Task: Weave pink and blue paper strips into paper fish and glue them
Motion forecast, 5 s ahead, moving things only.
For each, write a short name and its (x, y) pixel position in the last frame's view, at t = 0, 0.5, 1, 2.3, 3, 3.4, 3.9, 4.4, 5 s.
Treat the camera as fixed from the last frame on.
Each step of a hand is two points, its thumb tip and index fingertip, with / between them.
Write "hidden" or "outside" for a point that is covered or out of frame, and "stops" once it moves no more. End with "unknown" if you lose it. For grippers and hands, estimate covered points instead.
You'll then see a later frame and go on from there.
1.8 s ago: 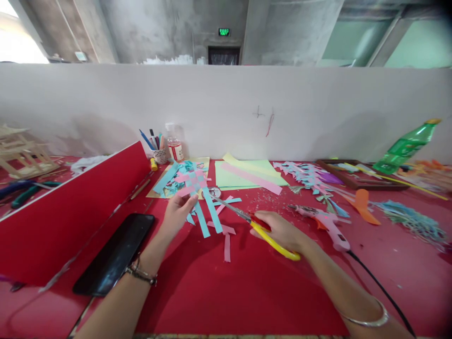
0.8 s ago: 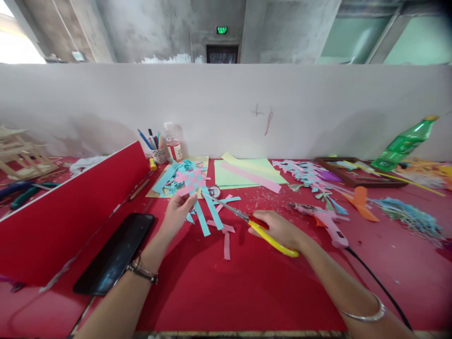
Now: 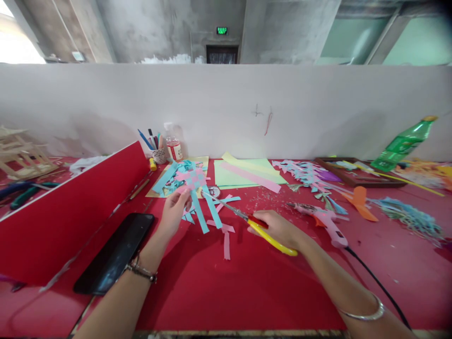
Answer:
bunch of pink and blue woven paper fish: (193, 182) (194, 181) (193, 182) (196, 179) (196, 178) (196, 179) (194, 179) (195, 183) (186, 191)
long blue paper strip: (201, 217) (201, 217) (172, 263) stops
short blue paper strip: (214, 212) (212, 213) (203, 216) (213, 212) (213, 212) (213, 212) (206, 227) stops
left hand: (188, 190)/(188, 201) (186, 189)/(189, 200) (187, 189)/(190, 199) (187, 189)/(189, 192) (187, 190)/(190, 193) (190, 191)/(193, 193) (186, 189)/(189, 192) (189, 191)/(189, 193) (180, 182)/(174, 185)

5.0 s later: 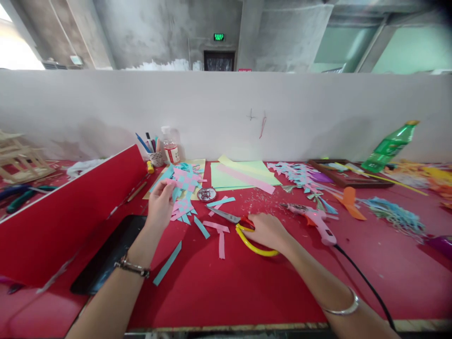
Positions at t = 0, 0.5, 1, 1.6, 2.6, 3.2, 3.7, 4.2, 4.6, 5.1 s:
yellow and red scissors: (244, 225) (243, 225) (241, 224) (244, 213) (243, 214) (243, 213) (245, 211) (249, 206) stops
bunch of pink and blue woven paper fish: (183, 193) (181, 211) (177, 212) stops
long blue paper strip: (168, 263) (168, 263) (168, 263) (180, 258) hidden (200, 254) (200, 254) (200, 254) (200, 254) (204, 252)
bunch of pink and blue paper scraps: (220, 228) (220, 228) (220, 228) (220, 228) (225, 217) (227, 212) (224, 204) (220, 199) (215, 193) (215, 255)
left hand: (177, 184)/(171, 187) (175, 211)/(168, 208) (165, 242)/(166, 232) (172, 267)/(181, 253) (231, 236)/(221, 209) (230, 213)/(226, 203) (230, 209)/(228, 202) unknown
right hand: (242, 228)/(252, 228) (242, 228)/(251, 228) (241, 227)/(251, 228) (241, 217)/(251, 221) (241, 218)/(250, 222) (241, 217)/(249, 220) (240, 215)/(250, 219) (245, 210)/(252, 215) (247, 209)/(254, 215) (248, 211)/(257, 217)

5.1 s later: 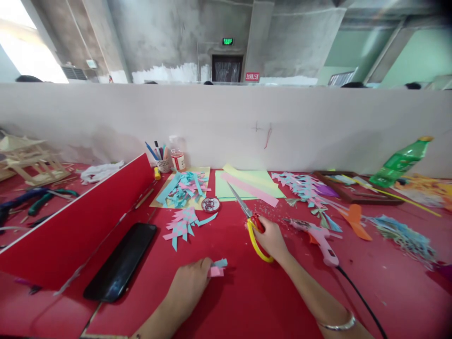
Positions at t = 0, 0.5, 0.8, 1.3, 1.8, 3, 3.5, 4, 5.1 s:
bunch of pink and blue woven paper fish: (182, 224) (182, 224) (182, 224) (182, 224) (182, 224) (182, 224) (182, 224) (182, 224) (198, 236)
long blue paper strip: (207, 264) (210, 262) (210, 253) hidden hidden hidden hidden hidden hidden
short blue paper strip: (207, 220) (207, 220) (207, 220) (207, 220) (207, 220) (207, 220) (207, 219) (183, 169) hidden
bunch of pink and blue paper scraps: (218, 268) (214, 265) (212, 262) (201, 231) (184, 163) hidden hidden hidden hidden
left hand: (205, 272)/(207, 275) (212, 282)/(210, 252) (211, 272)/(211, 250) (189, 230)/(197, 226) (185, 167)/(185, 168) (190, 235)/(191, 220) (205, 220)/(201, 223) (181, 173)/(180, 176) (198, 241)/(198, 225)

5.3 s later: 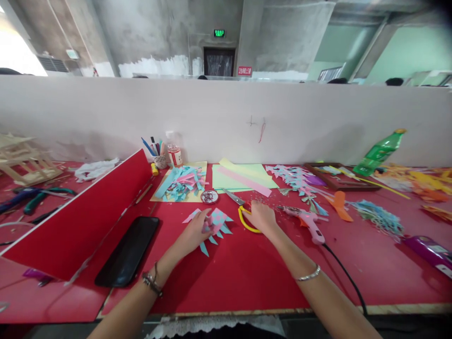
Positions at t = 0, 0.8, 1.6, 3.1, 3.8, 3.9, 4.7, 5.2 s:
small round tin: (209, 197) (209, 197) (209, 196) (217, 206) stops
left hand: (213, 229)/(211, 211) (204, 220)/(205, 207) (195, 215)/(198, 212) (197, 218)/(201, 217) (198, 218)/(202, 217) stops
right hand: (246, 211)/(252, 208) (233, 223)/(228, 221) (218, 207)/(212, 201) (215, 205)/(215, 204) (215, 205)/(214, 206) (216, 204)/(214, 205) (212, 204)/(213, 204) (212, 205)/(212, 206)

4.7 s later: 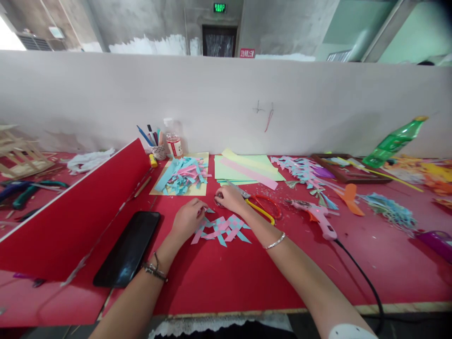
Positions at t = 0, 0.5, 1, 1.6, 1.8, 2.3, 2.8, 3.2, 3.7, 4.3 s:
yellow and red scissors: (256, 202) (256, 202) (256, 202) (256, 202) (256, 202) (256, 202) (256, 202) (251, 202) (251, 191) (239, 182)
left hand: (203, 210)/(207, 210) (203, 211)/(209, 211) (215, 207)/(216, 205) (221, 214)/(221, 217) (228, 225)/(229, 227) (227, 235)/(229, 237) (205, 204)/(202, 214) (205, 205)/(202, 214) (205, 203)/(201, 214) (208, 209)/(213, 209)
right hand: (215, 198)/(216, 197) (216, 198)/(215, 199) (216, 205)/(217, 206) (235, 201)/(231, 201) (254, 199)/(251, 200) (257, 207)/(254, 207) (261, 204)/(255, 206) (257, 210)/(257, 202) (261, 198)/(257, 195) (248, 186)/(244, 184)

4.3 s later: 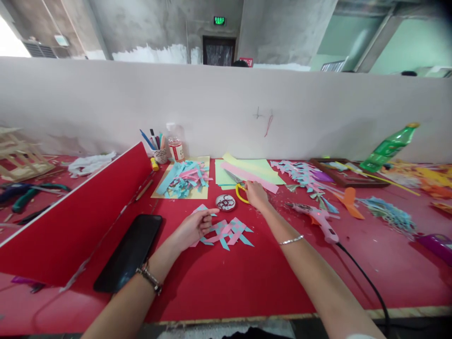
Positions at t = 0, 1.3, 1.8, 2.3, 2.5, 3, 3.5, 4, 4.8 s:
pink hot glue gun: (318, 215) (318, 215) (316, 213) (298, 195) (291, 188) (265, 208) (262, 211) stops
pink and blue woven paper fish: (238, 230) (246, 235) stops
pink and blue woven paper fish: (222, 232) (218, 222) stops
left hand: (211, 211)/(215, 212) (214, 223)/(214, 212) (218, 235)/(224, 233) (221, 233)/(222, 234) (222, 232)/(223, 233) (222, 220)/(221, 221) (217, 214)/(217, 214) (219, 215)/(217, 214) (227, 230)/(224, 230)
right hand: (249, 189)/(245, 188) (255, 236)/(246, 242) (309, 211)/(320, 221) unknown

